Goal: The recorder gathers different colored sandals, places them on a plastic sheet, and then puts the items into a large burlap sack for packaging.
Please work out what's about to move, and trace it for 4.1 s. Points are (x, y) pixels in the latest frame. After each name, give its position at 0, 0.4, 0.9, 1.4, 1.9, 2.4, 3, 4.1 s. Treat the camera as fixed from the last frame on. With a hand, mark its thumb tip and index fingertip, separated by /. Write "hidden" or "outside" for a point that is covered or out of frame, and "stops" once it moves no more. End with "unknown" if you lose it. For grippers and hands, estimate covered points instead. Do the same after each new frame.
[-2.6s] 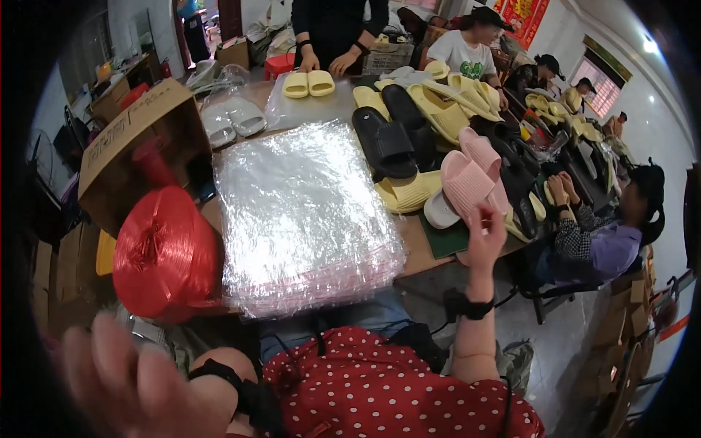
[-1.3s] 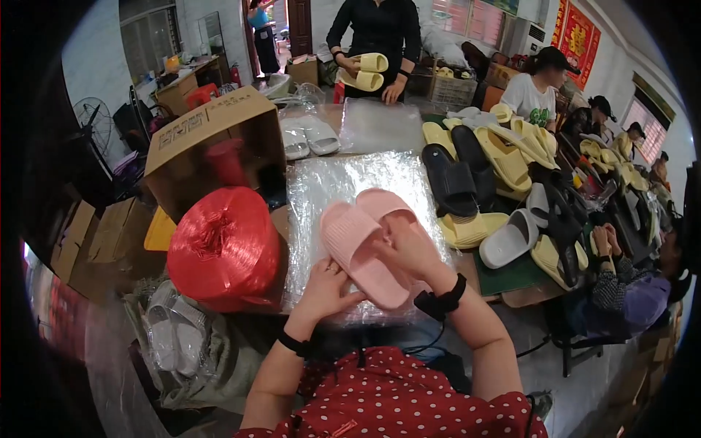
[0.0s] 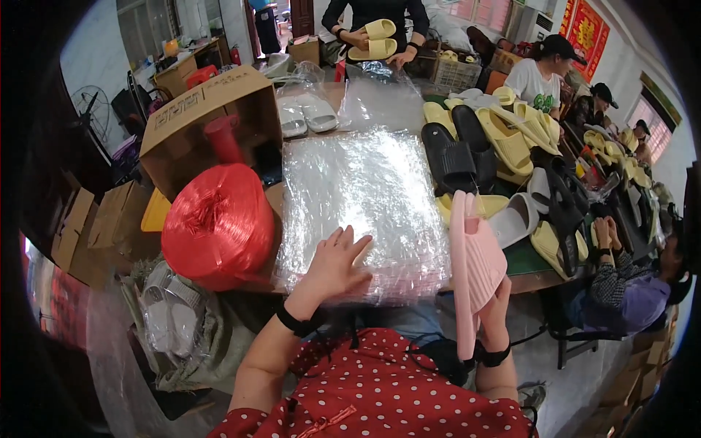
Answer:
pair of pink sandals: (475, 266) (430, 286) (414, 279) (390, 224) (368, 197) (357, 208) (357, 208) (365, 203)
left hand: (369, 276)/(368, 237) (354, 233)/(360, 229) (375, 253)/(386, 232) (399, 278)/(420, 255) (375, 289)/(405, 272) (310, 234)/(295, 219) (318, 257)/(312, 231) (293, 232)/(294, 221)
right hand: (477, 274)/(480, 255) (442, 298)/(442, 284) (420, 289)/(426, 282) (398, 246)/(397, 231) (368, 195)/(373, 191) (424, 340)/(407, 321) (421, 251)/(435, 217) (427, 220)/(447, 223)

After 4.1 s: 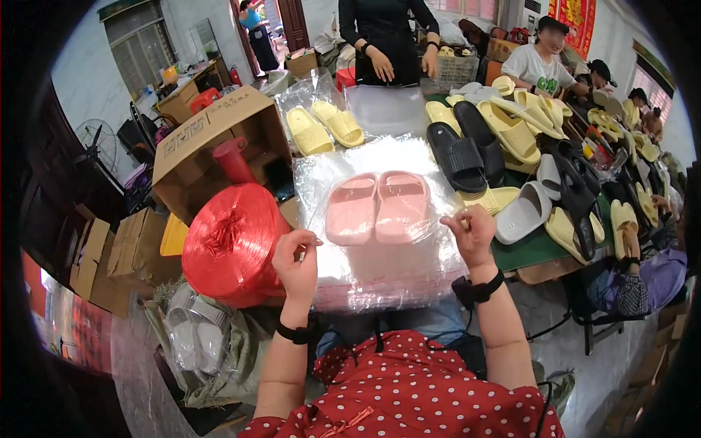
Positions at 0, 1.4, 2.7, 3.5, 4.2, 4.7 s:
pair of pink sandals: (378, 209) (381, 202) (188, 313) (136, 340) (167, 312) (167, 323)
clear plastic bag: (380, 208) (382, 208) (196, 320) (141, 350) (168, 318) (168, 327)
left hand: (311, 244)/(311, 234) (357, 252)/(361, 228) (208, 333)/(198, 327) (140, 366)/(128, 359) (187, 342)/(176, 339) (181, 361)/(166, 348)
right hand: (440, 219)/(460, 221) (438, 250)/(461, 221) (421, 254)/(419, 248) (426, 255)/(424, 250) (426, 255)/(425, 252) (423, 263)/(422, 257)

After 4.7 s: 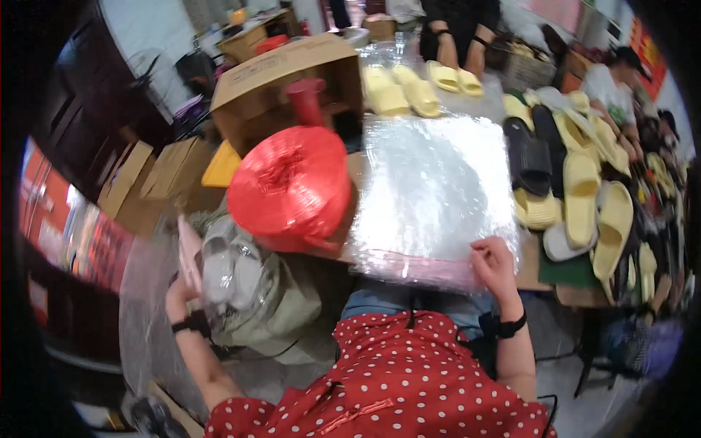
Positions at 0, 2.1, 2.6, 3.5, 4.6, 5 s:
pair of yellow sandals: (597, 216) (613, 221) (612, 209) (450, 159) (440, 166) (445, 197)
left hand: (195, 291)/(183, 274) (455, 259)/(456, 222) (442, 267)/(447, 231) (414, 275)/(418, 244) (404, 293)/(413, 273) (437, 267)/(440, 244)
right hand: (477, 253)/(478, 246) (584, 232)/(598, 231) (600, 234)/(596, 229) (467, 203)/(467, 195) (469, 212)/(464, 213) (482, 221)/(479, 222)

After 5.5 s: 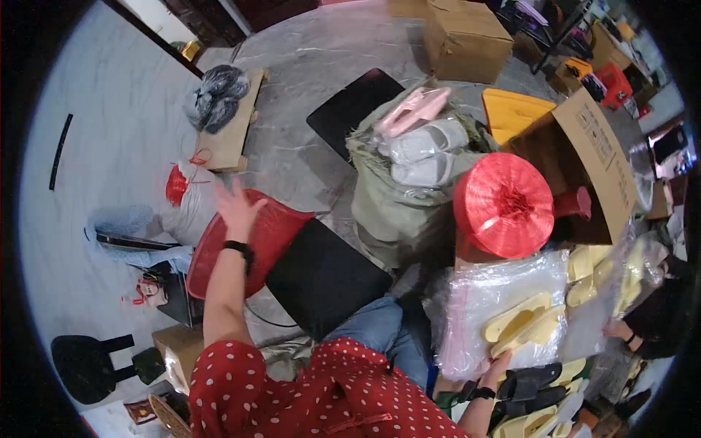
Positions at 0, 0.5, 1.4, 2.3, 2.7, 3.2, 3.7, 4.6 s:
red and black chair: (287, 263) (272, 302) (270, 329) (252, 340) stops
filled green woven sack: (400, 197) (400, 197) (400, 197) (400, 197) (400, 197) (417, 168) (409, 171) (407, 158)
left hand: (261, 199)/(234, 179) (208, 270)/(198, 273) (198, 315)/(200, 310) (266, 264)/(262, 244) (397, 212)/(407, 194) (393, 206)/(410, 196) (343, 205)/(343, 206) (432, 97)/(437, 87)
right hand: (511, 348)/(507, 344) (518, 343)/(511, 340) (525, 343)/(518, 341) (498, 278)/(507, 274) (447, 211)/(485, 195) (458, 226)/(495, 204) (462, 246)/(496, 235) (408, 235)/(416, 234)

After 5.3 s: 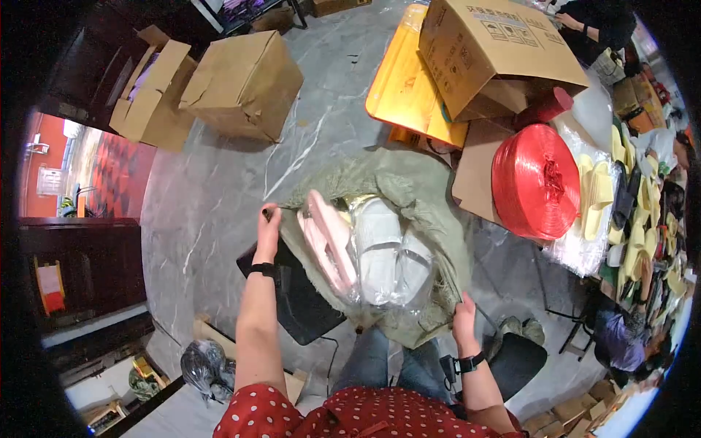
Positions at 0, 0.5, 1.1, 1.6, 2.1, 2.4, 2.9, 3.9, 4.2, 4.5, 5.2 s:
pair of pink sandals: (329, 241) (336, 248) (469, 312) (513, 374) outside hidden hidden hidden hidden hidden hidden
clear plastic bag: (332, 249) (339, 255) (465, 317) (511, 373) outside hidden hidden hidden hidden hidden hidden
filled green woven sack: (381, 246) (374, 253) (458, 297) (483, 322) (518, 404) outside outside outside outside outside outside
left hand: (278, 210)/(278, 205) (265, 228)/(265, 224) (331, 277)/(336, 255) (483, 389)/(480, 375) (468, 428)/(474, 409) outside outside outside outside outside (450, 398)/(446, 390)
right hand: (456, 304)/(453, 289) (462, 313)/(457, 300) (554, 355)/(551, 337) (510, 360)/(508, 353) outside/(489, 437) outside outside outside outside (350, 426)/(351, 430) outside

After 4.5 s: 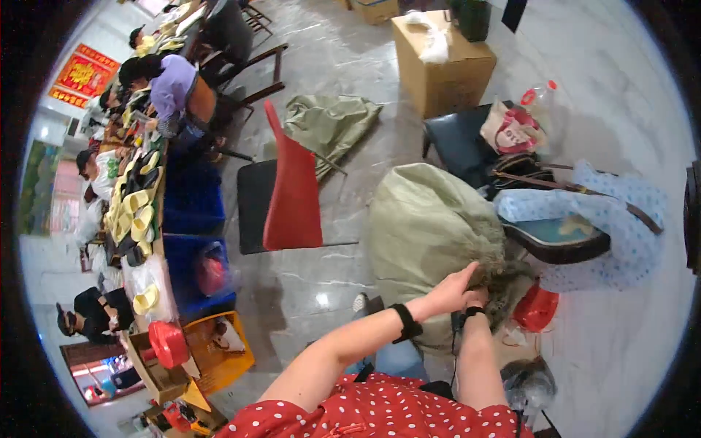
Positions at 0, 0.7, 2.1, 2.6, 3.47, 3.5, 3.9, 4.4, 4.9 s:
red and black chair: (279, 199) (279, 199) (279, 199) (279, 199) (292, 198) (296, 202) (315, 237) (292, 192) (187, 180)
filled green woven sack: (438, 246) (405, 258) (433, 250) (365, 151) stops
empty green woven sack: (329, 126) (329, 126) (329, 126) (329, 126) (329, 126) (329, 126) (336, 161) (288, 138) (230, 149)
left hand: (477, 289)/(478, 264) (271, 305)/(276, 304) (236, 291)/(238, 291) (215, 245)/(218, 242) (265, 140)/(264, 131) (270, 137)/(269, 128) (292, 141)/(292, 134) (215, 108)/(216, 107) (121, 206)/(122, 199)
right hand: (459, 285)/(471, 274) (388, 311)/(410, 292) (435, 267)/(444, 266) (309, 232)/(334, 217) (312, 234)/(330, 236) (313, 240)/(331, 242) (326, 292)/(345, 303) (314, 233)/(326, 237) (178, 208)/(180, 178)

